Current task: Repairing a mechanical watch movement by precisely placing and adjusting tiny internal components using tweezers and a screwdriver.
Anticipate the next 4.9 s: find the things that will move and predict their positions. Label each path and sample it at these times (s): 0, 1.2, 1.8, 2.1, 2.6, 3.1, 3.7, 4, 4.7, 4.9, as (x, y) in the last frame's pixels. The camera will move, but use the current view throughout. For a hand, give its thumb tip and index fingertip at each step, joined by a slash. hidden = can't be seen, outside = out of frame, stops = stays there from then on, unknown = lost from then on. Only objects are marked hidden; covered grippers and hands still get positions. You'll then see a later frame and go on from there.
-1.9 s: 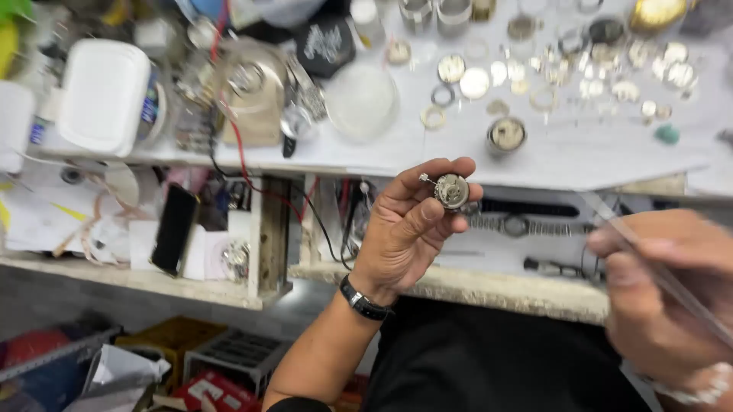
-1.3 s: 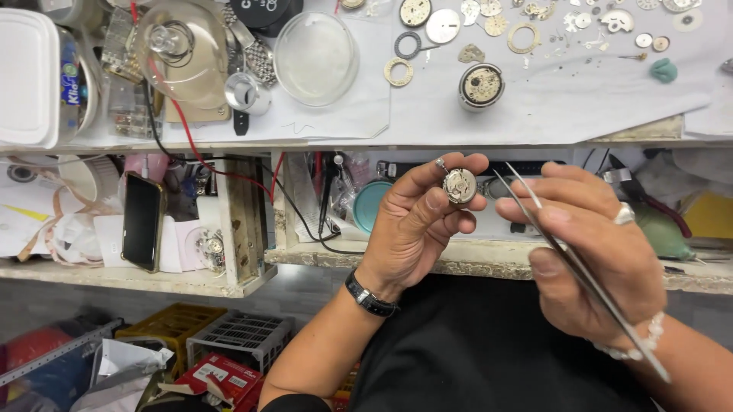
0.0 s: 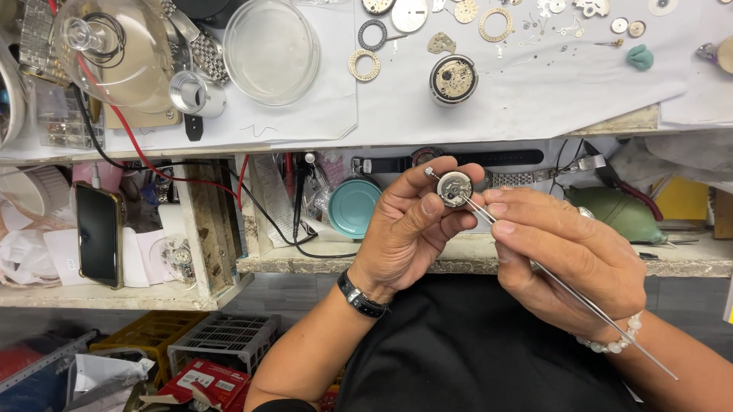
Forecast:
black-dial watch movement with crown: (455, 189) (459, 192) (465, 203) (470, 208) (475, 213) (476, 214) (477, 214) (476, 211) (473, 219) (466, 207)
long steel tweezers: (567, 286) (569, 286) (571, 300) (575, 302) (583, 302) (585, 301) (594, 301) (583, 284) (559, 259) (628, 256)
left hand: (438, 203)/(452, 165) (441, 202)/(459, 166) (444, 204)/(475, 180) (449, 204)/(481, 182) (454, 204)/(487, 191) (456, 202)/(491, 193) (457, 203)/(496, 191) (456, 206)/(495, 182) (457, 218)/(475, 198) (454, 211)/(464, 186)
right hand: (503, 228)/(501, 229) (502, 227)/(500, 229) (505, 238)/(499, 245) (500, 242)/(500, 248) (502, 251)/(500, 249) (503, 249)/(502, 248) (508, 255)/(509, 250) (548, 268)/(540, 232) (511, 239)/(485, 212) (561, 221)/(530, 187)

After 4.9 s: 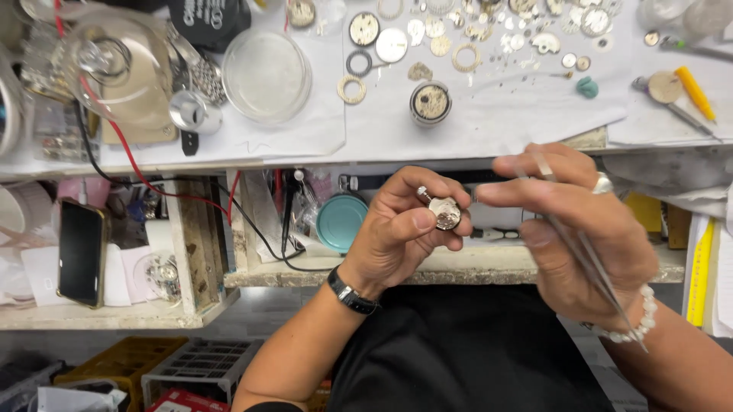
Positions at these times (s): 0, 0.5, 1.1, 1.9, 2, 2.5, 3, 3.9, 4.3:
black-dial watch movement with crown: (444, 213) (521, 79) (523, 78) outside outside outside outside outside outside
long steel tweezers: (582, 250) (676, 145) (586, 137) (667, 178) (671, 179) (616, 168) (623, 173) (628, 172) (641, 175)
left hand: (434, 217)/(442, 195) (537, 97)/(537, 76) (527, 100)/(545, 78) outside outside outside outside outside outside
right hand: (526, 221)/(499, 193) (607, 166)/(613, 156) (594, 159)/(609, 155) (626, 161)/(631, 141) (632, 162)/(627, 150) (627, 175)/(613, 152) (616, 169)/(606, 153) (615, 167)/(610, 148) (609, 160)/(625, 139)

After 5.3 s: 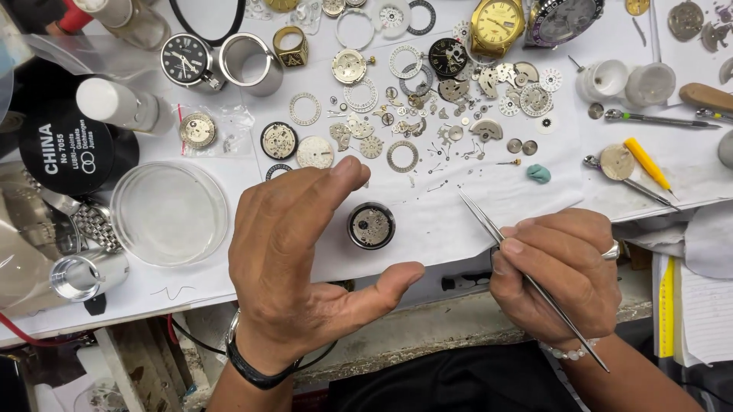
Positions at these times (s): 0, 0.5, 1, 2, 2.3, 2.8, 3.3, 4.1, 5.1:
long steel tweezers: (533, 279) (531, 278) (529, 277) (529, 276) (535, 283) (517, 311) (469, 316) stops
left hand: (419, 258)/(343, 174) (421, 259)/(341, 171) (419, 256)/(341, 171) (420, 257)/(340, 171) (418, 261)/(333, 175) (401, 248)/(319, 179) (383, 239)/(319, 175) stops
right hand: (500, 251)/(511, 249) (499, 246)/(507, 246) (499, 239)/(505, 244) (498, 241)/(506, 240) (501, 250)/(510, 246) (481, 285)/(491, 277) (432, 290)/(439, 284) (428, 281)/(435, 282) (431, 281)/(437, 280)

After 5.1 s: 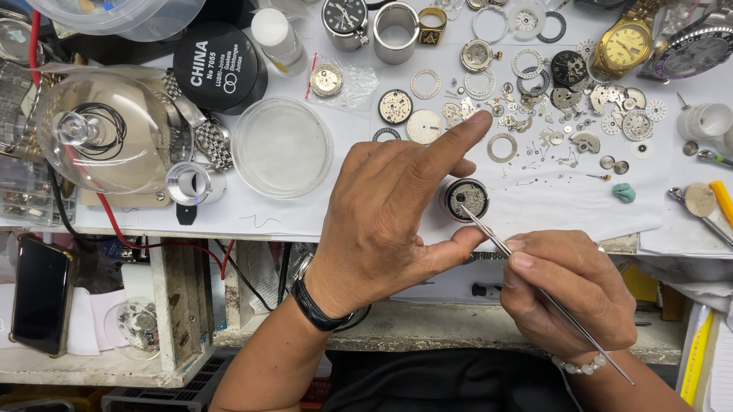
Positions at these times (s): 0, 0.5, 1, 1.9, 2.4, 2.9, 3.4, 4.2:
long steel tweezers: (547, 295) (545, 296) (544, 294) (641, 272) (635, 271) (630, 258) (633, 262) (604, 270)
watch movement in round black-rimmed holder: (466, 199) (466, 199) (466, 199) (479, 201) (485, 198) (485, 198) (485, 198) (476, 201)
left hand: (475, 212)/(474, 129) (474, 216)/(474, 131) (475, 215)/(473, 129) (503, 218)/(473, 129) (508, 221)/(476, 119) stops
right hand: (508, 262)/(519, 260) (509, 263)/(519, 261) (506, 261)/(517, 260) (600, 239)/(633, 231) (568, 233)/(586, 221) (557, 227)/(575, 214) (563, 228)/(579, 219) (555, 253)/(568, 243)

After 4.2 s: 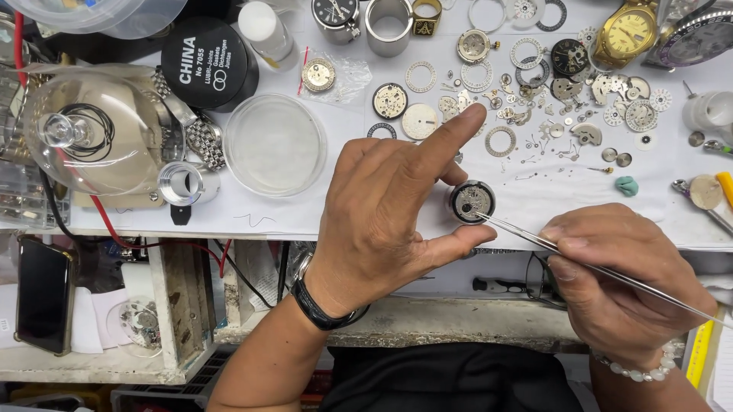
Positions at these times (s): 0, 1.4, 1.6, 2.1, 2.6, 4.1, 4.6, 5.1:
long steel tweezers: (604, 270) outside outside outside (589, 370) (617, 303) stops
small screwdriver with purple band: (708, 213) (708, 213) (708, 213) (701, 220) (495, 303) (416, 221) stops
left hand: (505, 221)/(468, 123) (501, 226)/(477, 123) (515, 244)/(484, 120) (515, 340)/(485, 280) (536, 344)/(542, 316) (453, 223)/(440, 208) stops
right hand: (554, 253)/(567, 242) outside outside outside (531, 317)/(546, 327) (534, 257)/(526, 239) stops

